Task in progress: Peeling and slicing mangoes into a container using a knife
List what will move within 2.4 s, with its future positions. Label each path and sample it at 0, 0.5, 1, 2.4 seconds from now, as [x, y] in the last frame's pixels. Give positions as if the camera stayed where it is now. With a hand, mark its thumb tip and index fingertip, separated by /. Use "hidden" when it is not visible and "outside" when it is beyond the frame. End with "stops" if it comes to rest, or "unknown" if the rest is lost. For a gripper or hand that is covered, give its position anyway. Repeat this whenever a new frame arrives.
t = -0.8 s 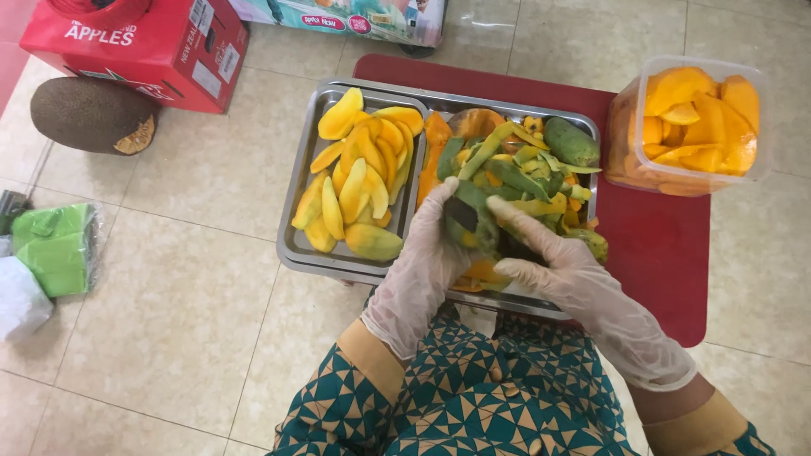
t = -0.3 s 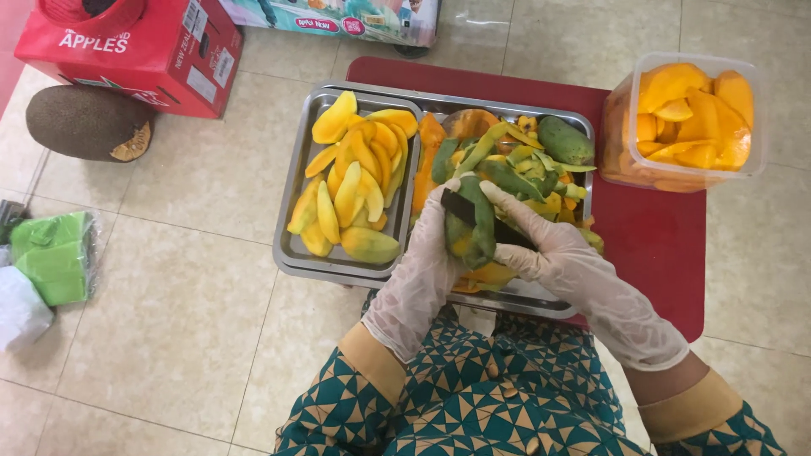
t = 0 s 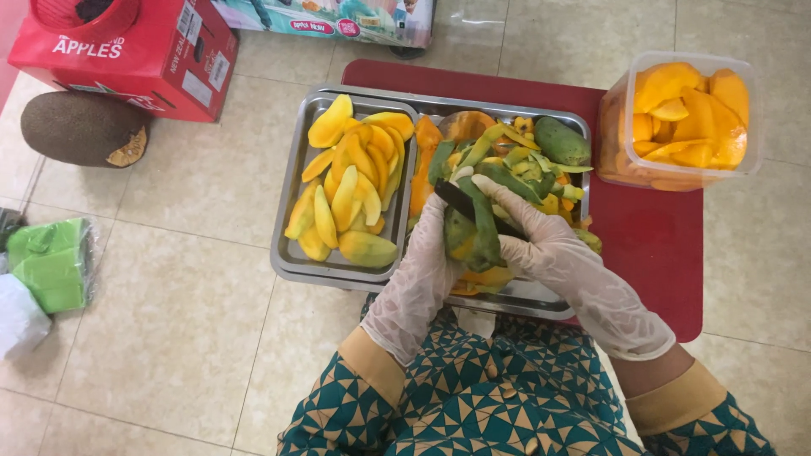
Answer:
green mango: [469, 231] [459, 224] [468, 232] [438, 218]
dark-bladed knife: [497, 223] [499, 221] [508, 216] [480, 257]
left hand: [456, 179]/[468, 182] [449, 179]/[464, 166] [461, 201]/[476, 170] [417, 183]/[436, 191]
right hand: [474, 233]/[475, 175] [494, 235]/[487, 182] [502, 218]/[489, 177] [474, 278]/[475, 211]

